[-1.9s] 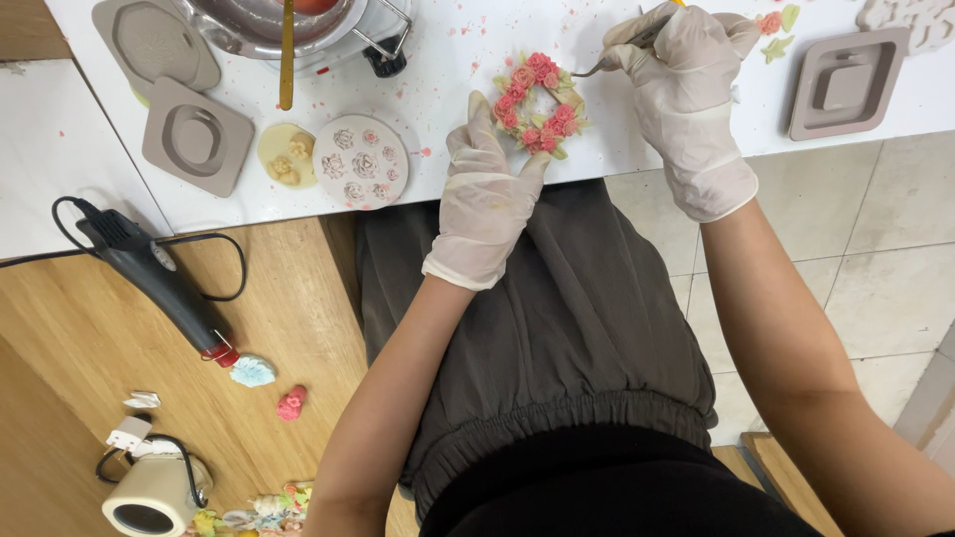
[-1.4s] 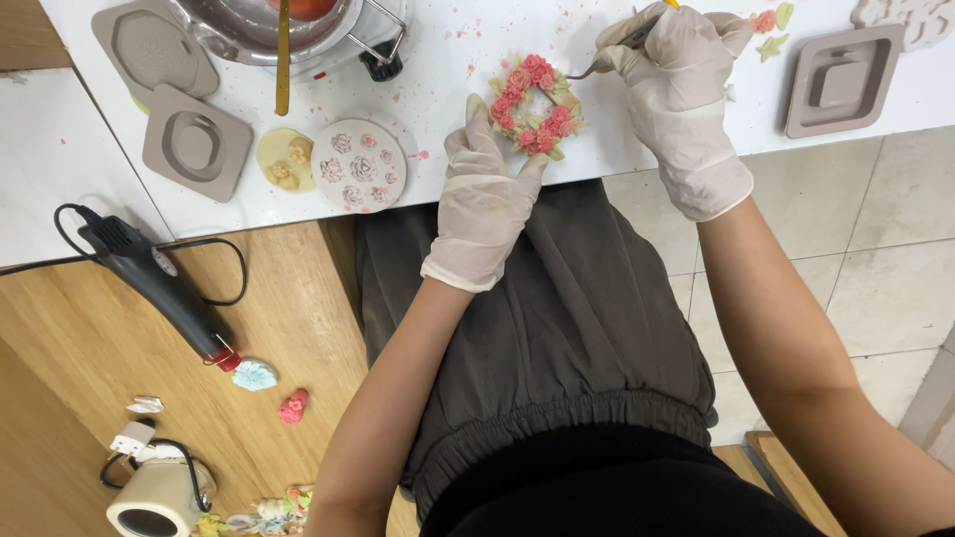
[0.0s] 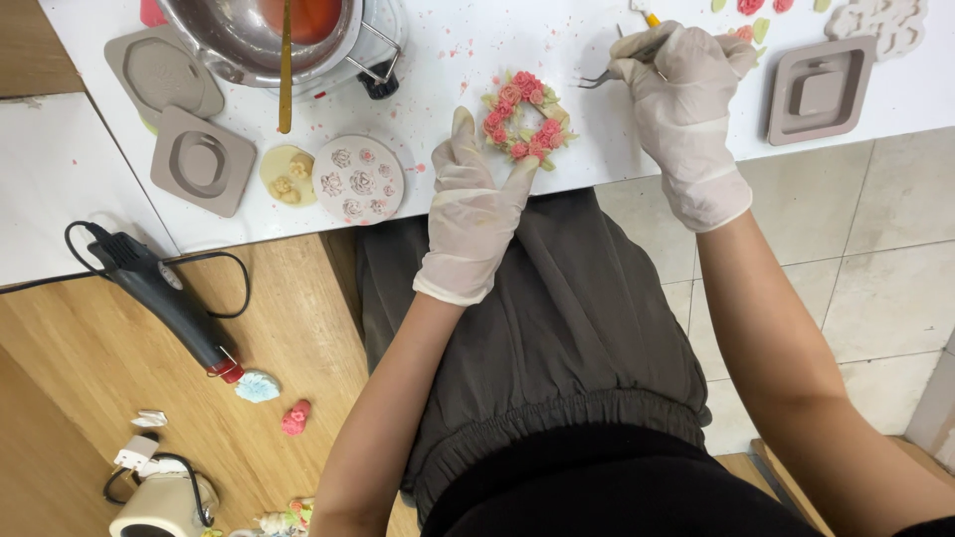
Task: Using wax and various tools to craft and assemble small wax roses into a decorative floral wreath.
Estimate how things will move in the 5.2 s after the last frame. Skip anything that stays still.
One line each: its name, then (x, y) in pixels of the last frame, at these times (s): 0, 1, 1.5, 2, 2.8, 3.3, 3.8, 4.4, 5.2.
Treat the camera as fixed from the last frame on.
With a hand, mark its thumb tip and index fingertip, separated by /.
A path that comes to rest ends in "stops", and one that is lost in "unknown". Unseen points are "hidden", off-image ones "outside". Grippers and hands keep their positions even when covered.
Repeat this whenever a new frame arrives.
pink wax rose wreath: (525, 118) (513, 106) (513, 106) (513, 106) (513, 108) (516, 101) stops
curved metal tweezers: (621, 67) (601, 41) (587, 39) (589, 41) (622, 93) (605, 66) (605, 61) (607, 72) (607, 72)
left hand: (537, 167)/(457, 113) (416, 231)/(401, 198) (421, 233)/(409, 209) (423, 232)/(414, 213) (539, 194)/(448, 76) (525, 178)/(457, 77) (507, 187)/(440, 114) (481, 160)/(430, 119) (451, 200)/(410, 155)
right hand: (615, 64)/(638, 72) (599, 29)/(603, 30) (584, 26)/(591, 27) (581, 29)/(587, 30) (611, 74)/(625, 68) (587, 92)/(616, 61) (595, 93)/(619, 84) (754, 41)/(753, 23) outside

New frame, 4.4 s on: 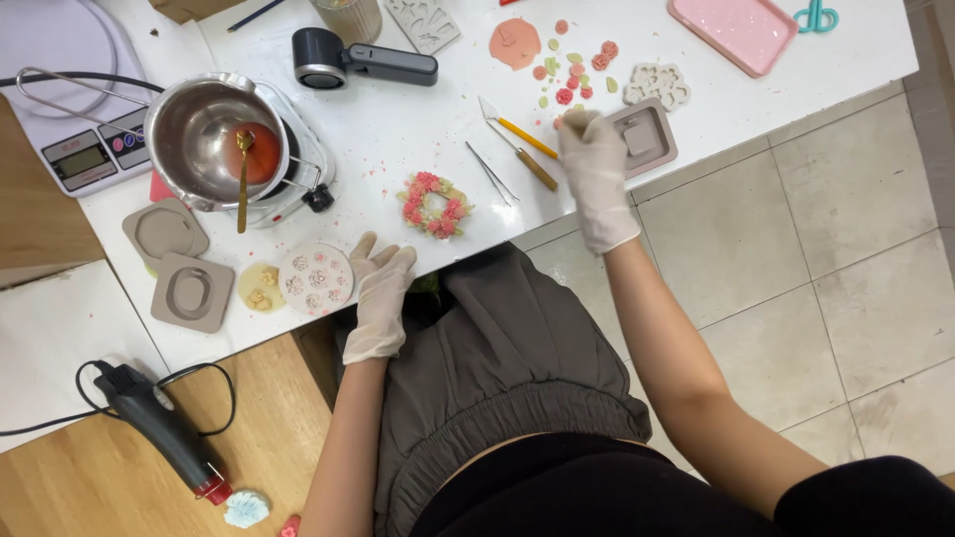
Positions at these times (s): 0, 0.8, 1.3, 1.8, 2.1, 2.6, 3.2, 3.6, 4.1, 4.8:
pink wax rose wreath: (434, 204) (434, 204) (426, 212) (411, 209) (408, 206) (408, 206) (408, 206) (408, 206) (410, 212) (401, 216)
curved metal tweezers: (491, 173) (491, 173) (491, 173) (491, 173) (491, 173) (491, 173) (491, 173) (467, 177) (436, 187) (387, 246)
left hand: (411, 254)/(372, 237) (391, 286)/(356, 262) (424, 248)/(398, 223) (407, 240)/(389, 221) (406, 254)/(381, 232) (395, 267)/(379, 247) (376, 222)/(367, 206) (397, 225)/(360, 221) (349, 223)/(396, 223) (350, 203)/(396, 193)
right hand: (559, 130)/(557, 121) (548, 97)/(549, 82) (465, 188)/(449, 175) (461, 185)/(447, 169) (496, 176)/(486, 161) (505, 190)/(499, 179) (544, 158)/(540, 152) (473, 188)/(489, 174) (460, 167)/(452, 181) (451, 206)/(442, 218)

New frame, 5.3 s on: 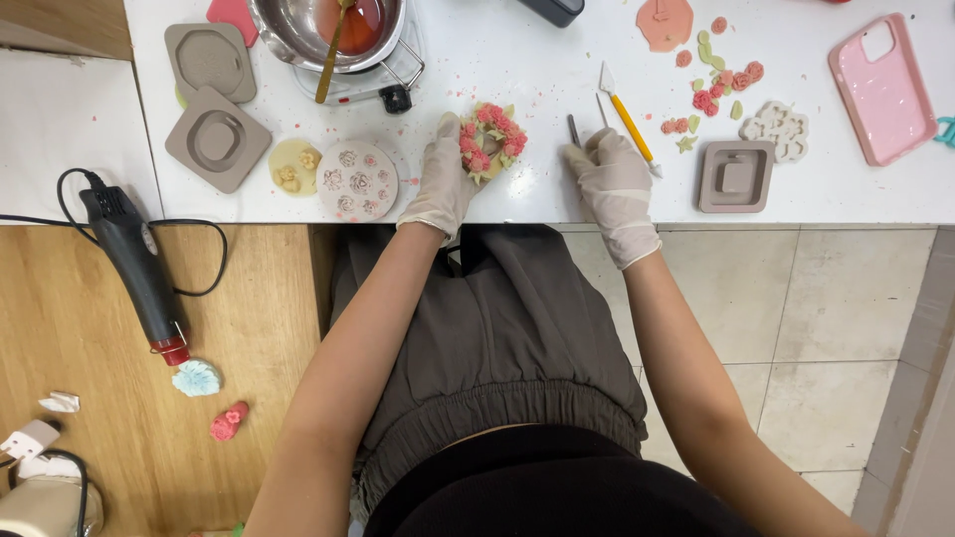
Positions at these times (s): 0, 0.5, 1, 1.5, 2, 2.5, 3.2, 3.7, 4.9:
pink wax rose wreath: (489, 142) (485, 134) (500, 129) (535, 140) (543, 166) (546, 171) (553, 163) (564, 161) (561, 160)
curved metal tweezers: (576, 143) (578, 182) (578, 182) (578, 182) hidden hidden hidden hidden hidden
wooden-handled needle tool: (603, 113) (599, 172) (721, 173) (838, 257) (836, 291) (824, 277) (822, 245) (835, 242) (840, 214)
left hand: (448, 114)/(474, 116) (498, 123)/(461, 128) (506, 128)/(483, 109) (552, 136)/(536, 82) (571, 167)/(524, 96) (573, 173)/(538, 104) (579, 167)/(547, 105) (588, 165)/(561, 117) (583, 164)/(555, 115)
right hand: (574, 147)/(595, 152) (610, 139)/(624, 120) (665, 124)/(664, 105) (699, 116)/(730, 127) (705, 145)/(728, 148) (698, 141)/(706, 145) (706, 145)/(730, 160) (718, 143)/(741, 158) (727, 126)/(737, 141)

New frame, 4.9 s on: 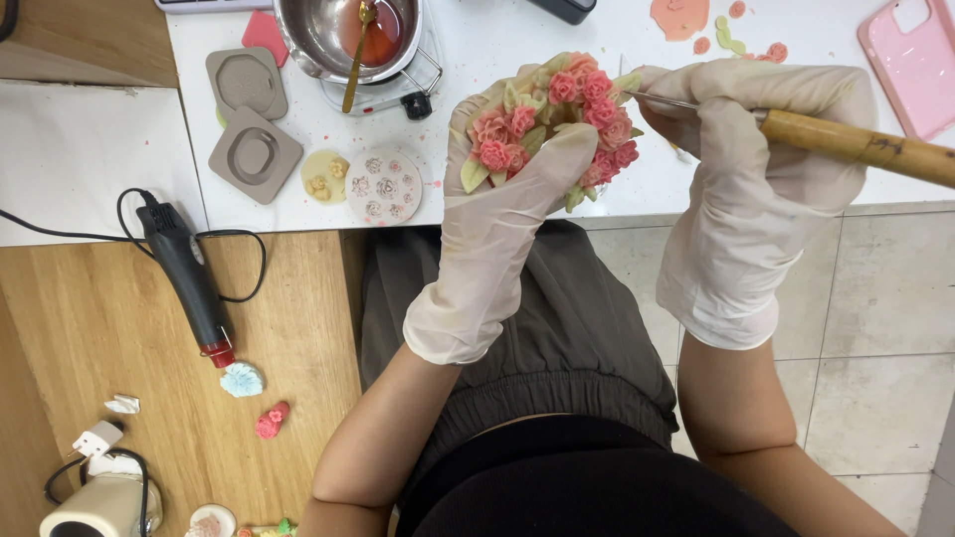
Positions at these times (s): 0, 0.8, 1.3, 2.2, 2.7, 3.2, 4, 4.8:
wooden-handled needle tool: (806, 133) (800, 93) (796, 69) (788, 56) (796, 50) (793, 50) (798, 51) (801, 49)
left hand: (580, 137)/(551, 92) (582, 143)/(536, 89) (579, 143)/(535, 88) (571, 142)/(530, 90) (570, 138)/(531, 89) (571, 138)/(530, 89) (575, 134)/(543, 84) (578, 134)/(544, 86)
right hand: (721, 83)/(733, 98) (722, 90)/(736, 93) (712, 72)/(721, 84) (707, 65)/(710, 84) (710, 50)/(710, 78) (711, 54)/(708, 76) (722, 61)/(703, 81) (728, 57)/(703, 79)

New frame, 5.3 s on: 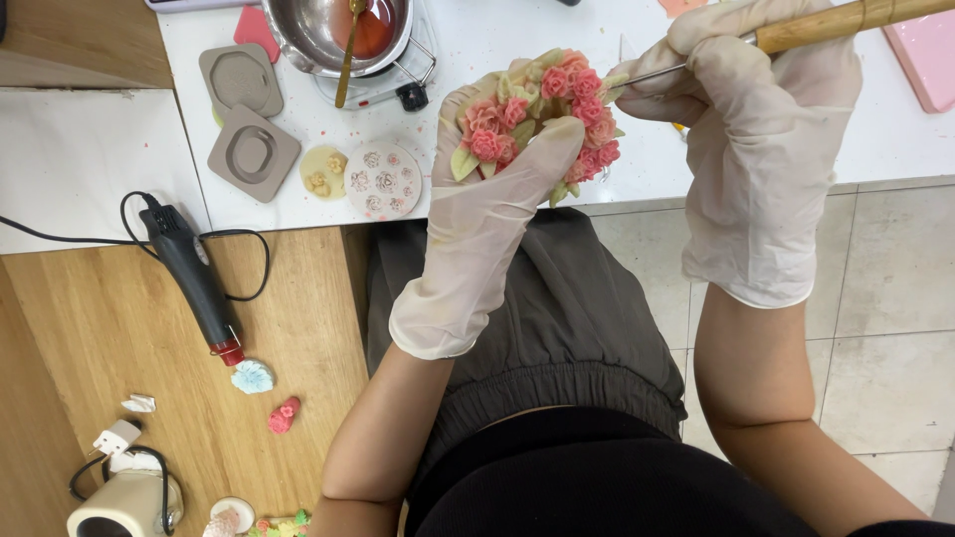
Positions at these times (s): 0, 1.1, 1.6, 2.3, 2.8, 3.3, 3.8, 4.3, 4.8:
wooden-handled needle tool: (791, 33) (796, 23) (784, 30) (790, 25) (773, 30) (780, 25) (781, 35) (742, 17) (650, 70)
right hand: (714, 47)/(690, 65) (713, 42)/(696, 53) (705, 48)/(688, 55) (711, 32)/(691, 42) (693, 48)/(677, 52) (710, 40)/(689, 42) (708, 51)/(687, 52) (693, 42)/(672, 54) (690, 36)/(661, 43)

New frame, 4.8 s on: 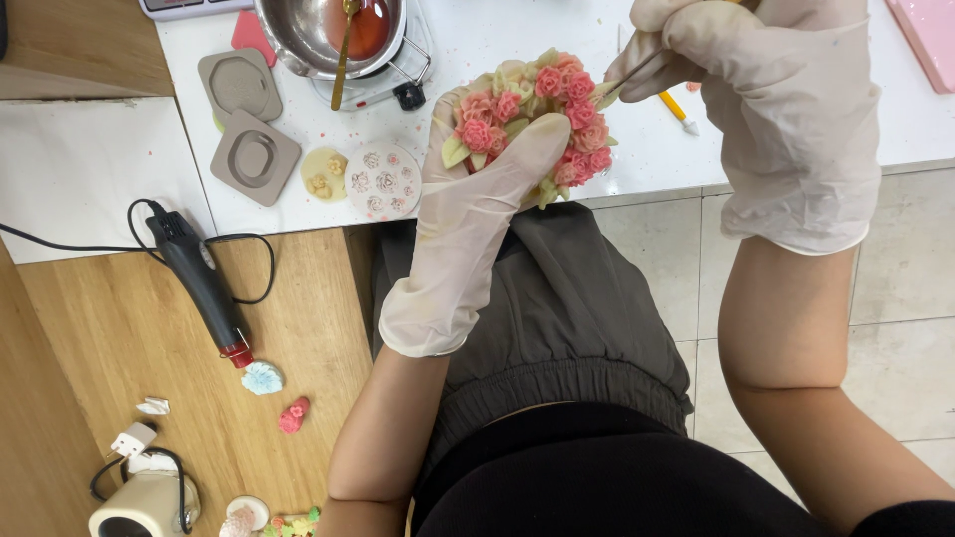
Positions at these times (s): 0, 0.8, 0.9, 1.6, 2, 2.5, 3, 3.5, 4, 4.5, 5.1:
pink wax rose wreath: (527, 122) (528, 118) (527, 118) (527, 119) (525, 119) (527, 119) (524, 120) (557, 156) (568, 125) (524, 86) (515, 98)
wooden-handled needle tool: (649, 63) (644, 57) (644, 56) (640, 59) (639, 59) (641, 62) (638, 62) outside outside (816, 45) (801, 64)
left hand: (549, 127)/(513, 84) (550, 125)/(513, 80) (549, 126)/(512, 80) (548, 124)/(508, 82) (545, 124)/(507, 84) (546, 122)/(507, 82) (544, 126)/(505, 82) (589, 155)/(577, 115) (592, 133)/(540, 53) (529, 80)/(491, 27) (523, 96)/(477, 27)
right hand: (690, 27)/(660, 35) (688, 19)/(663, 34) (691, 16)/(666, 33) (690, 29)/(656, 34) (683, 25)/(652, 35) (693, 36)/(659, 42) (683, 25)/(655, 38) outside outside (698, 9)/(745, 7) (680, 29)/(726, 28)

